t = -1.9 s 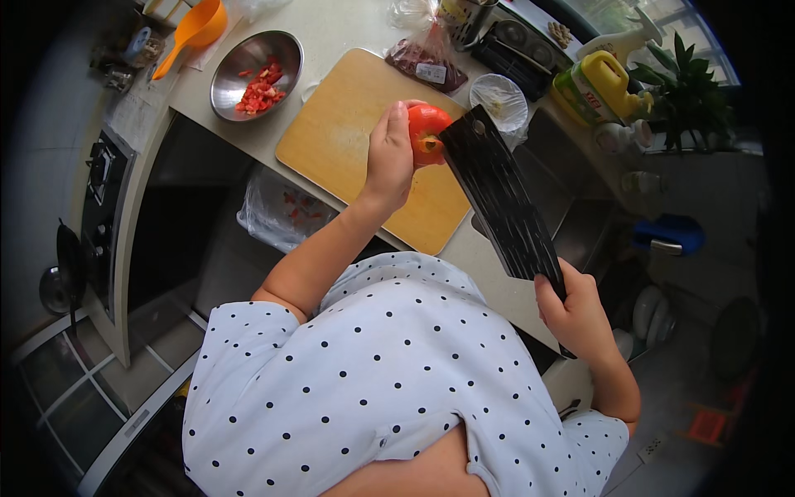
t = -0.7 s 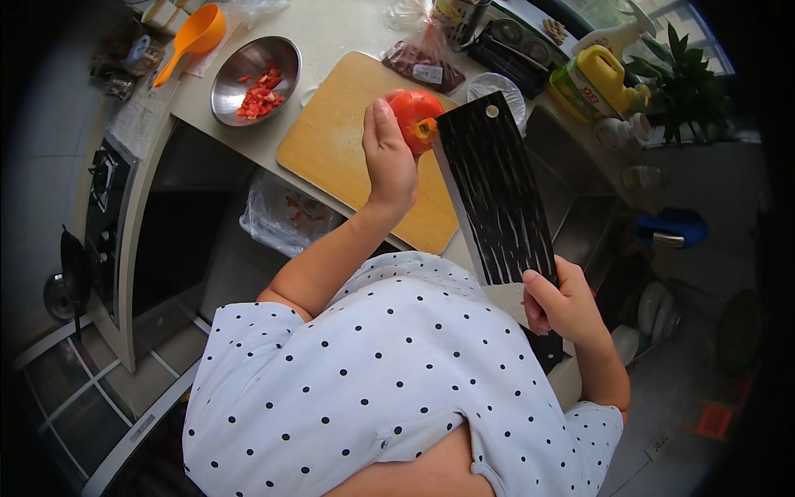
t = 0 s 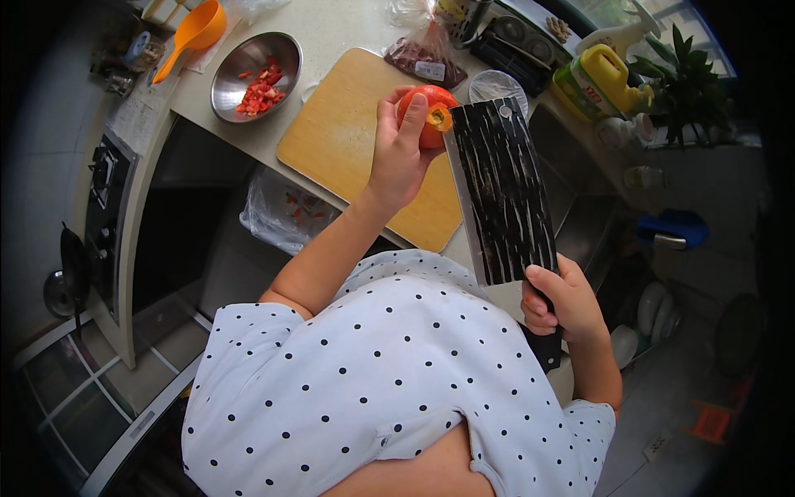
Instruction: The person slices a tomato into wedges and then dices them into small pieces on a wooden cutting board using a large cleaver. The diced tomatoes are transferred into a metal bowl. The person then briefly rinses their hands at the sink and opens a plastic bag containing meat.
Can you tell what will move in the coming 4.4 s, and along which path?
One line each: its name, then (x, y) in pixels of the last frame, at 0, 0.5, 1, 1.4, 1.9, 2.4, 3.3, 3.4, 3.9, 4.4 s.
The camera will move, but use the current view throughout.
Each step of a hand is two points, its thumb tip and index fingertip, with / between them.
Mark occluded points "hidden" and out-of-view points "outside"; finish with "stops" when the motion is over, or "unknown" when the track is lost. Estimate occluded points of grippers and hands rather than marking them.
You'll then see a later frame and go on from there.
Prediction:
black cleaver: (503, 199) (489, 196) (491, 196) (494, 187) (361, 209) (391, 168) (429, 186) (427, 189) (409, 156) (406, 152)
red tomato: (426, 117) (416, 105) (423, 112) (408, 134) (301, 237) (310, 199) (414, 179) stops
left hand: (416, 96)/(416, 90) (405, 105)/(400, 84) (439, 110)/(419, 87) (389, 111)/(408, 110) (314, 238)/(304, 198) (297, 182)/(317, 179) (422, 185)/(412, 167) (426, 182)/(415, 164) (428, 177)/(410, 170) (421, 184)/(403, 178)
right hand: (530, 269)/(535, 278) (522, 256)/(528, 276) (521, 258)/(527, 269) (518, 250)/(524, 261) (398, 230)/(412, 230) (423, 217)/(426, 213) (455, 246)/(464, 220) (455, 248)/(466, 223) (444, 210)/(447, 189) (438, 199)/(440, 182)

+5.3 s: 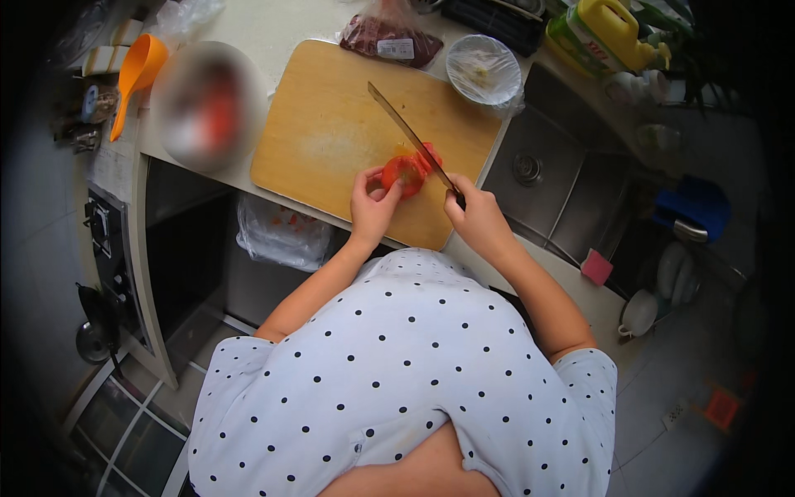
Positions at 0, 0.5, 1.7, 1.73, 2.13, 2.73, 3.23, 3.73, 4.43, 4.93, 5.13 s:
black cleaver: (411, 139) (383, 167) (402, 165) (404, 167) (418, 163) (364, 168) (370, 152) (387, 163) (452, 139) (368, 118) (345, 109)
red tomato: (405, 174) (407, 166) (375, 171) (376, 170) (399, 174) (400, 171) (403, 168) (398, 173) (392, 186) stops
left hand: (400, 181)/(382, 172) (401, 180)/(380, 173) (372, 177)/(357, 172) (374, 177)/(360, 170) (393, 177)/(383, 169) (393, 181)/(386, 170) (399, 184)/(383, 179) (400, 185)/(382, 182) (389, 191)/(370, 174) (370, 188)/(356, 170) (356, 186)/(344, 169)
right hand: (448, 198)/(447, 182) (428, 220)/(431, 195) (439, 212)/(442, 198) (441, 213)/(444, 199) (444, 228)/(450, 209) (397, 213)/(415, 192) (405, 198)/(419, 184) (423, 203)/(432, 198) (471, 208)/(481, 184) (410, 163)/(412, 139) (381, 136)/(384, 123)

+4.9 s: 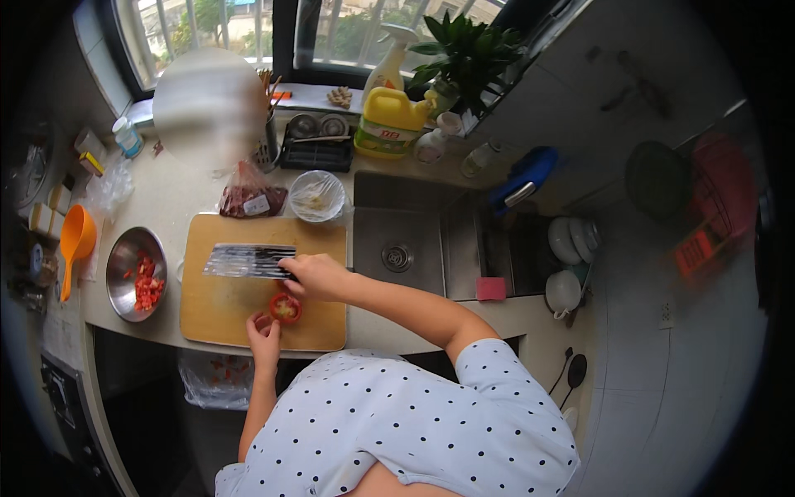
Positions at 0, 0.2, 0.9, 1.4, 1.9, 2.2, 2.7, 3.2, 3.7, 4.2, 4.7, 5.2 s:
black cleaver: (251, 261) (235, 261) (218, 259) (293, 241) (309, 267) (313, 261) (314, 276) (296, 315) (294, 309) (298, 293) (270, 305) (259, 297)
left hand: (275, 321)/(260, 311) (264, 323)/(251, 313) (273, 320)/(255, 310) (285, 312)/(266, 302) (280, 315)/(268, 299) (280, 317)/(268, 299) (291, 319)/(276, 308) (293, 318)/(280, 312) stops
right hand: (290, 284)/(286, 266) (266, 275)/(265, 264) (264, 271)/(254, 250) (319, 284)/(322, 284) (335, 312)/(332, 305) (333, 307)/(330, 305) (340, 317)/(342, 308) (336, 337)/(341, 328) (327, 325)/(330, 319) (338, 319)/(340, 318) (311, 325)/(317, 319) (303, 317)/(307, 314)

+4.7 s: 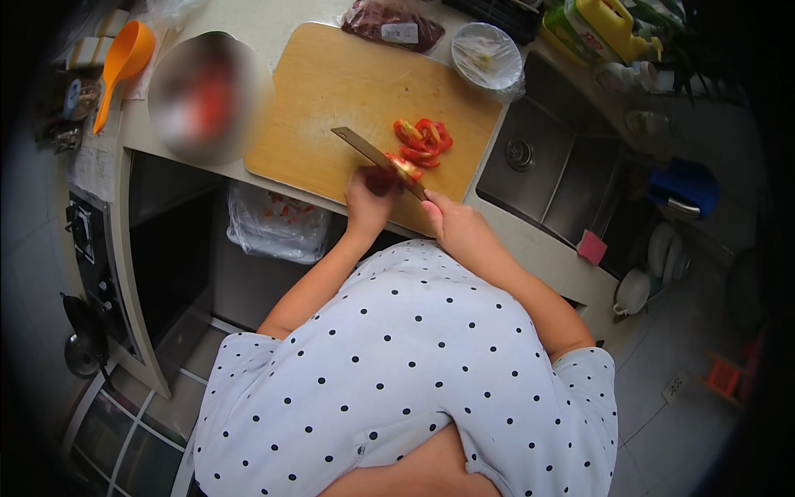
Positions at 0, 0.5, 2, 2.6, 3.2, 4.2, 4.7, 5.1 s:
black cleaver: (379, 160) (365, 143) (397, 159) (355, 149) (405, 177) (400, 179) (392, 134) (398, 137)
red tomato: (393, 173) (391, 176) (394, 167) (392, 173) (392, 167) (389, 167) (400, 146) (404, 156)
left hand: (397, 182)/(381, 172) (398, 185)/(382, 173) (398, 175)/(382, 169) (398, 183)/(381, 176) (395, 176)/(384, 171) (391, 178)/(382, 174) (402, 156)/(392, 150) (401, 167)/(397, 147)
right hand: (425, 206)/(430, 197) (415, 189)/(418, 183) (438, 203)/(444, 214) (403, 187)/(413, 186) (450, 223)/(452, 231) (435, 221)/(440, 215) (437, 178)/(441, 175) (433, 195)/(441, 181)

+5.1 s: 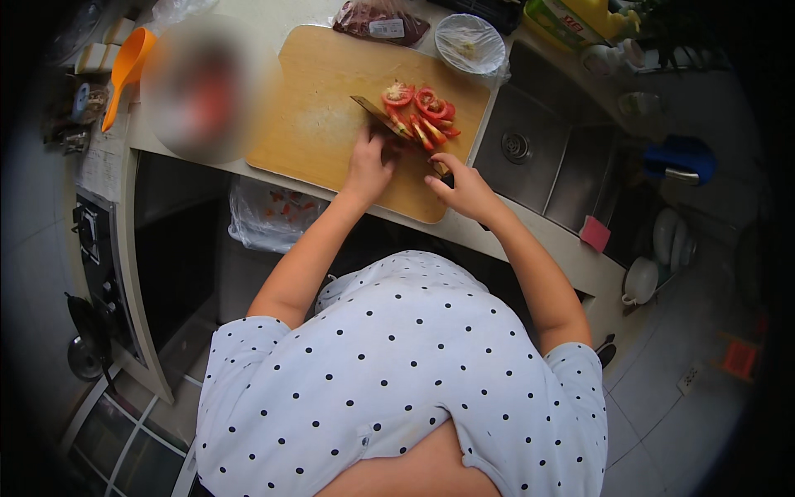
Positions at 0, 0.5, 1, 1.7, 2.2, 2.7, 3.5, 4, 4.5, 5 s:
black cleaver: (390, 125) (408, 147) (376, 134) (399, 158) (424, 162) (374, 145) (412, 174) (413, 163) (409, 181) (411, 184)
red tomato: (397, 144) (400, 148) (405, 153) (409, 159) (409, 159) (413, 158) (410, 165) stops
left hand: (396, 156)/(390, 136) (399, 163)/(395, 152) (402, 166)/(402, 158) (401, 173)/(404, 164) (400, 173)/(400, 166) (397, 178)/(400, 166) (397, 180)/(404, 169) (403, 187)/(406, 173) stops
right hand: (427, 179)/(435, 167) (445, 189)/(447, 208) (414, 173)/(419, 171) (438, 197)/(442, 201) (456, 209)/(454, 218) (411, 189)/(418, 187) (451, 222)/(452, 215) (451, 215)/(449, 210) (448, 228)/(448, 226) (442, 224)/(446, 217)

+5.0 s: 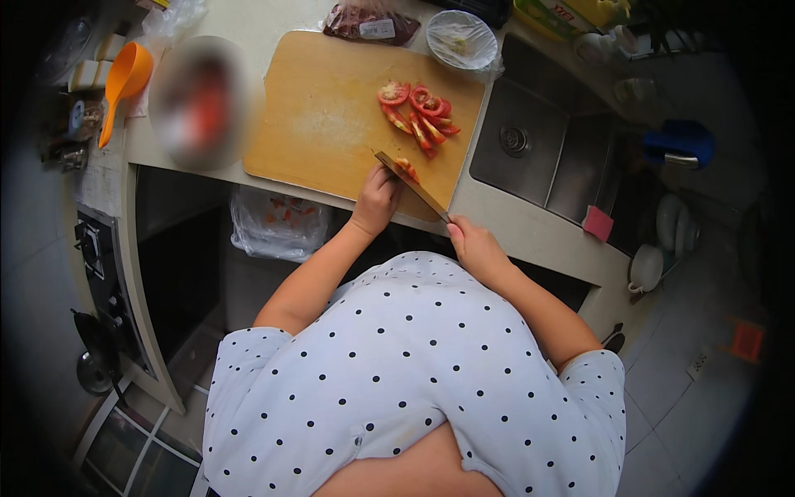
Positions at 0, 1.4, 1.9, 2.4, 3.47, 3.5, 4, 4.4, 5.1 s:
black cleaver: (411, 184) (475, 193) (433, 190) (251, 115) (481, 145) (479, 146) (429, 162) (386, 129) (386, 138)
red tomato: (405, 169) (420, 110) (420, 110) (420, 110) (401, 130) (401, 133) (408, 162) (414, 157) (418, 161)
left hand: (399, 186)/(402, 176) (418, 152)/(420, 142) (418, 157)/(419, 148) (203, 90)/(205, 80) (388, 141)/(391, 130) (389, 142)/(392, 131) (404, 172)/(403, 158) (408, 171)/(407, 164) (401, 177)/(405, 169)
right hand: (444, 223)/(447, 215) (479, 231)/(480, 245) (440, 231)/(447, 247) (280, 155)/(292, 160) (483, 207)/(485, 209) (481, 211)/(481, 211) (462, 218)/(461, 205) (430, 173)/(429, 169) (422, 177)/(421, 174)

